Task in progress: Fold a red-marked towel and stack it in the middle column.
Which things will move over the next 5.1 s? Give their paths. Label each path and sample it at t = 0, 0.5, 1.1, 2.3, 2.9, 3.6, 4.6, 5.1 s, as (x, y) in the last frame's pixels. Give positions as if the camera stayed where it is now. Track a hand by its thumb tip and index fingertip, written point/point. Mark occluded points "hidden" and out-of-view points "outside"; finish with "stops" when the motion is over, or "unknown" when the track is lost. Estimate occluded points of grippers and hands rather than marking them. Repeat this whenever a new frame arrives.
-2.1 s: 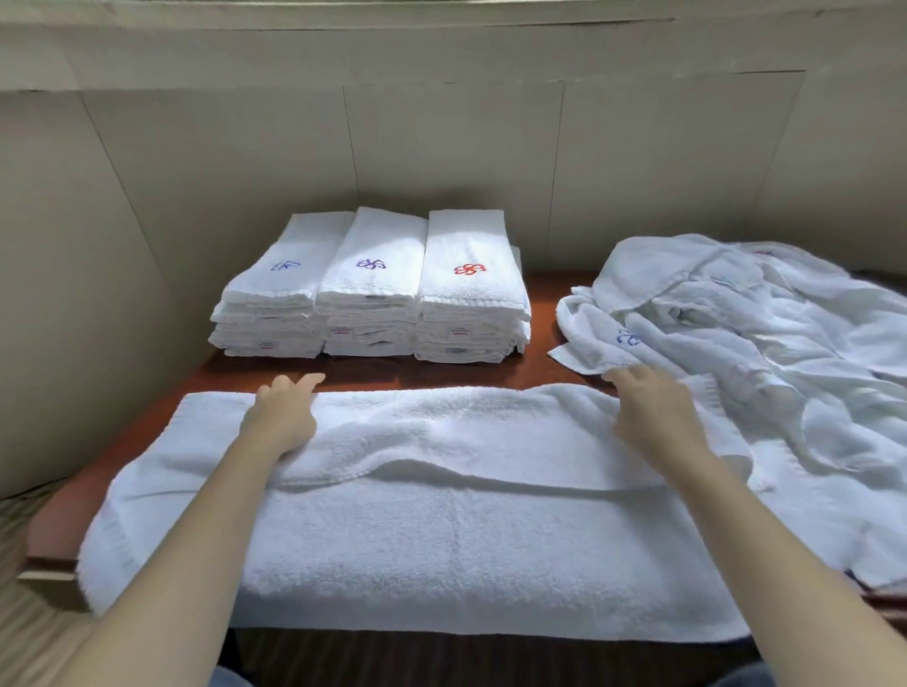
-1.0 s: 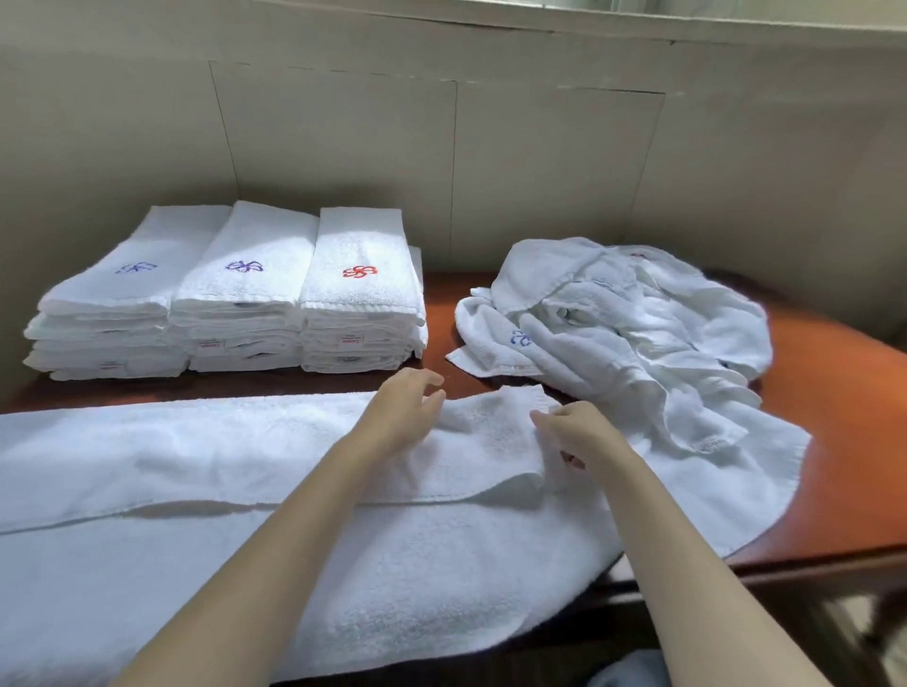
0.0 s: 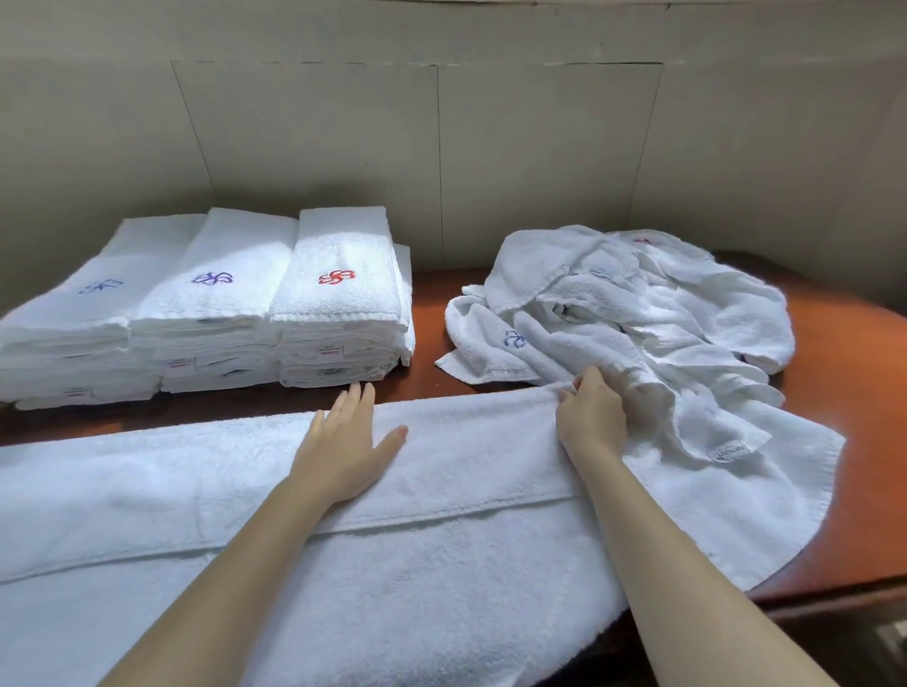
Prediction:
white towel with bright red flower: (340, 545) (285, 557) (235, 551) (210, 548) (228, 556) (262, 476) (263, 484) (282, 467)
left hand: (403, 423)/(368, 377) (300, 436)/(299, 402) outside outside outside outside (257, 450)/(257, 452) (234, 422)/(243, 418)
right hand: (572, 391)/(575, 390) (415, 424)/(432, 392) (242, 473)/(257, 437) (253, 477)/(285, 499) outside/(195, 648) (324, 412)/(343, 412) (520, 444)/(511, 426) (561, 412)/(570, 375)

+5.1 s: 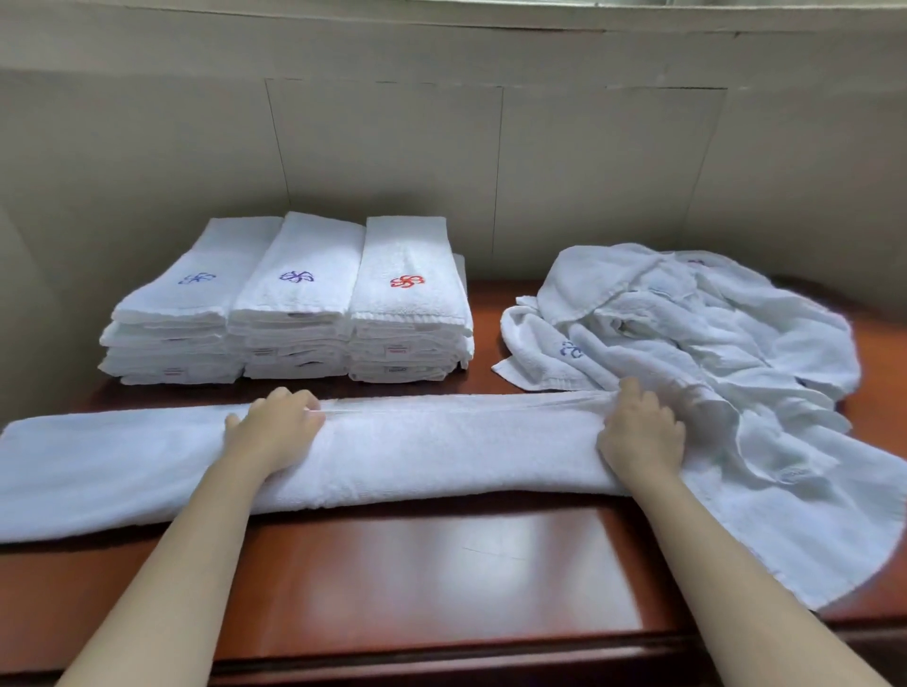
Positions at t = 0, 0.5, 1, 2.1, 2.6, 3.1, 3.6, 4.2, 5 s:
white towel with bright red flower: (354, 453) (342, 452) (332, 455) (317, 451) (322, 448) (308, 448) (345, 444) (389, 446) (450, 442)
left hand: (313, 409)/(318, 406) (237, 408)/(232, 412) (157, 430)/(176, 408) (133, 422)/(148, 419) (157, 405)/(155, 417) (40, 448)/outside (24, 420)/outside (272, 376)/(287, 379) (336, 417)/(311, 402)
right hand: (619, 423)/(629, 388) (630, 413)/(626, 391) (467, 409)/(472, 410) (380, 399)/(383, 389) (349, 425)/(360, 401) (311, 456)/(330, 413) (316, 456)/(322, 438) (409, 431)/(407, 425) (532, 407)/(542, 419)

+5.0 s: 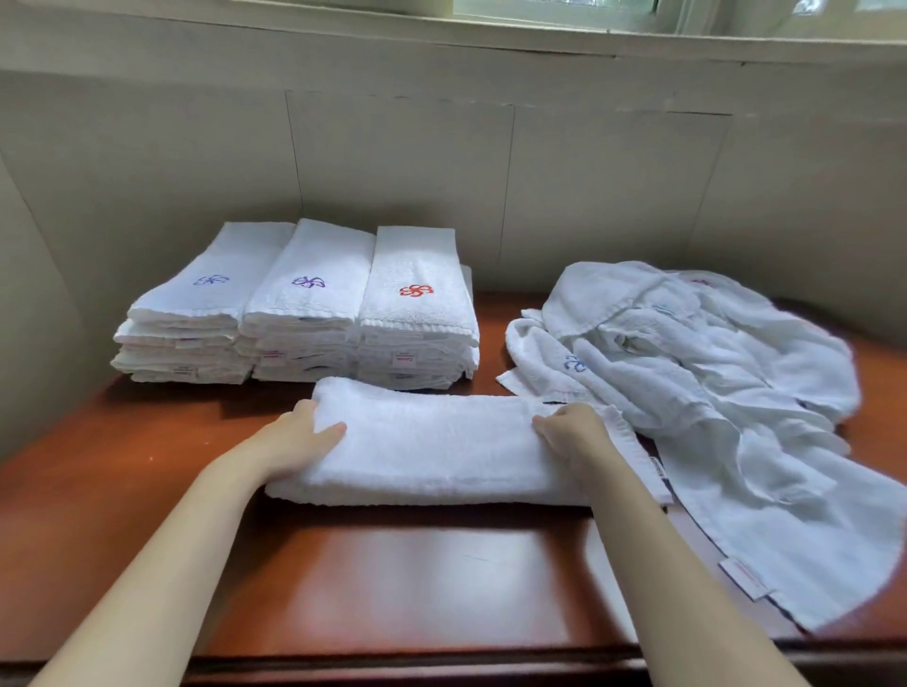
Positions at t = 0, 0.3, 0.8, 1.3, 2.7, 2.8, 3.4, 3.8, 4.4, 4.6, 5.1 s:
white towel with bright red flower: (453, 450) (463, 442) (413, 445) (448, 449) (426, 446) (434, 438) (441, 402) (436, 477) (436, 483) (438, 502) (464, 526)
left hand: (343, 421)/(318, 406) (352, 406)/(317, 394) (306, 418)/(269, 394) (346, 415)/(312, 389) (339, 384)/(342, 396) (357, 362)/(365, 379) (392, 393)/(405, 391) (359, 455)/(341, 469) (382, 443)/(369, 450) (379, 490)/(373, 485) (459, 463)/(456, 439)
right hand: (536, 419)/(546, 431) (581, 404)/(582, 404) (510, 416)/(510, 419) (583, 438)/(582, 438) (401, 437)/(415, 395) (311, 474)/(355, 388) (576, 310)/(534, 306) (559, 430)/(601, 425) (459, 422)/(462, 388) (485, 432)/(493, 403) (545, 433)/(587, 374)

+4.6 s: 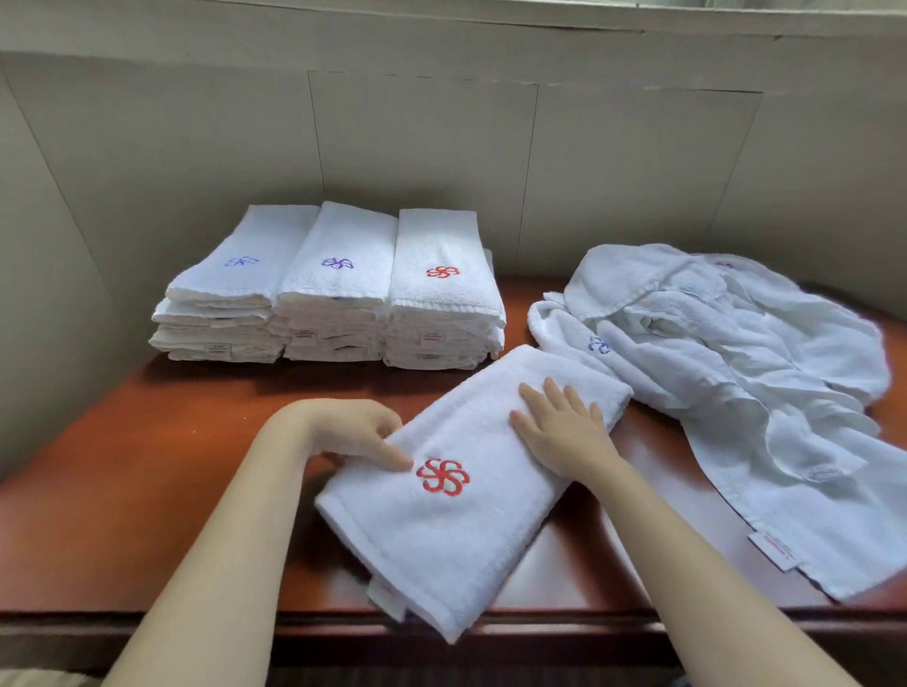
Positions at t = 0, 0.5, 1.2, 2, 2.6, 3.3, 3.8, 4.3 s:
white towel with bright red flower: (475, 475) (497, 499) (519, 487) (288, 214) (260, 242) (269, 266) (255, 249) (247, 242)
left hand: (415, 463)/(407, 459) (491, 439)/(486, 417) (470, 358)/(478, 338) (155, 33)/(101, 9) (205, 134)/(218, 160) (233, 231)/(231, 252) (210, 260)/(168, 263) (357, 353)/(347, 311)
right hand: (514, 410)/(520, 383) (573, 412)/(615, 355) (543, 372)/(541, 363) (344, 144)/(340, 129) (297, 188)/(296, 193) (314, 230)/(315, 223) (259, 283)/(279, 257) (432, 354)/(431, 317)

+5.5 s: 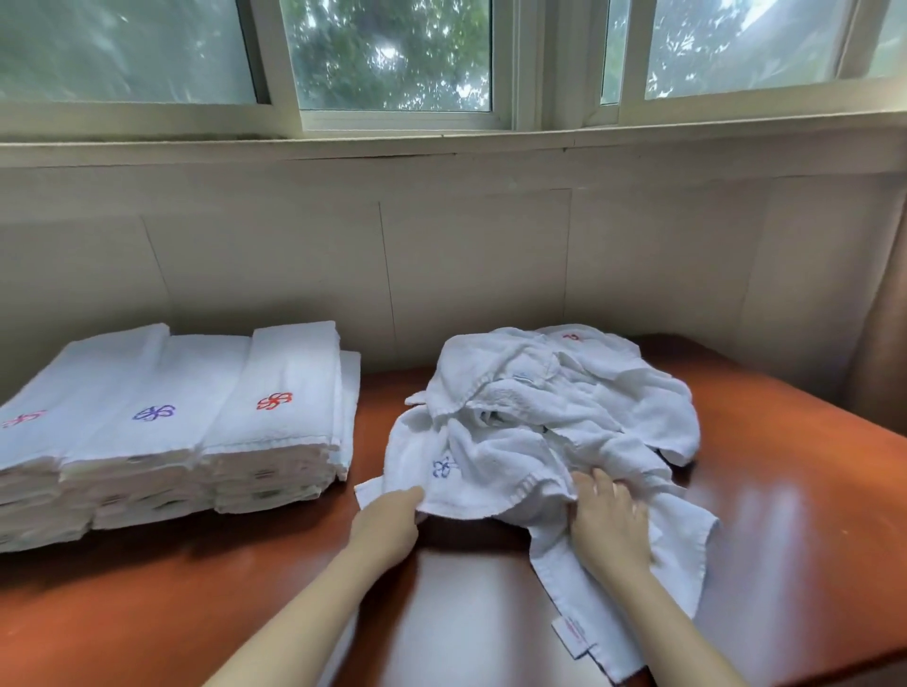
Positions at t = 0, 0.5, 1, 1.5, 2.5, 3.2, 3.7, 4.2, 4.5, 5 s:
white towel with dark red flower: (496, 365) (496, 365) (496, 365) (492, 376) (333, 519) (266, 584) (261, 664) (165, 555) (90, 501) (107, 471)
white towel with blue flower: (456, 465) (422, 465) (416, 508) (453, 495) hidden hidden hidden (401, 506) stops
left hand: (419, 504)/(422, 508) (345, 424)/(357, 436) (380, 505)/(388, 499) (462, 411)/(460, 377) (11, 484)/outside outside/(219, 616) outside outside outside outside
right hand: (583, 496)/(576, 466) (512, 492)/(496, 478) (496, 550)/(466, 478) (505, 530)/(484, 469) (443, 530)/(458, 469) (319, 585)/(347, 604) outside (384, 403)/(378, 400) (379, 263)/(395, 273) (404, 214)/(409, 247)

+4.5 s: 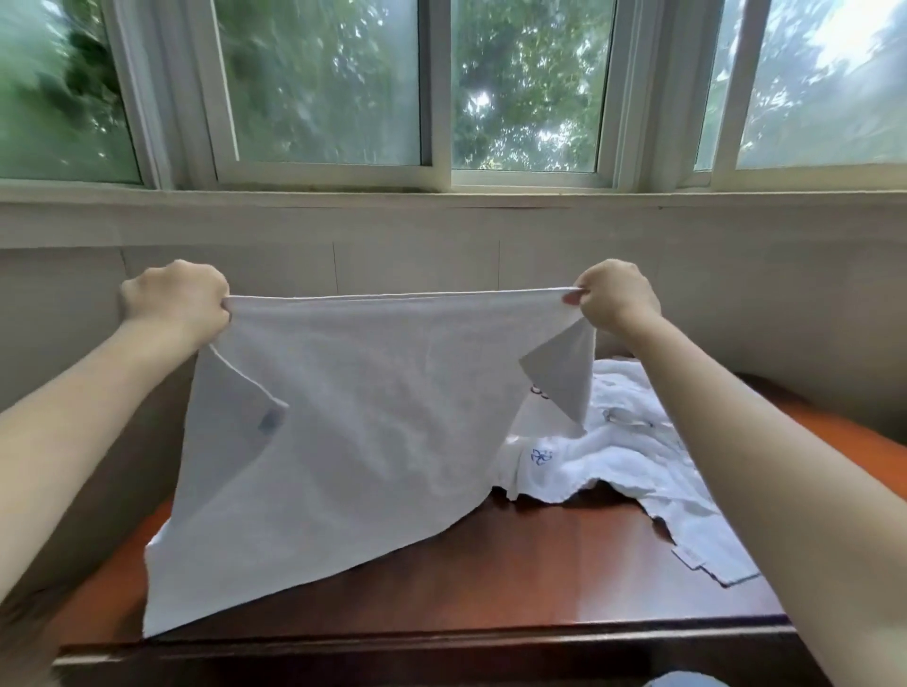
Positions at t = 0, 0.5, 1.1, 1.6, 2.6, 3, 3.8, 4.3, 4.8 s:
white towel with dark red flower: (368, 418) (410, 395) (402, 301) (385, 550) (393, 574) (391, 568) (416, 528) (435, 464) (428, 428)
left hand: (204, 305)/(209, 308) (147, 228)/(138, 216) (208, 195)/(197, 183) (221, 482)/(183, 502) (323, 472)/(330, 469) (345, 450)/(349, 443) (236, 402)/(241, 397) (199, 331)/(224, 318) (149, 259)/(161, 252)
right hand: (569, 291)/(574, 297) (603, 266)/(600, 284) (614, 191)/(603, 196) (600, 496)/(600, 509) (452, 481)/(430, 466) (455, 490)/(440, 480) (546, 388)/(557, 373) (640, 330)/(634, 335) (678, 302)/(674, 291)

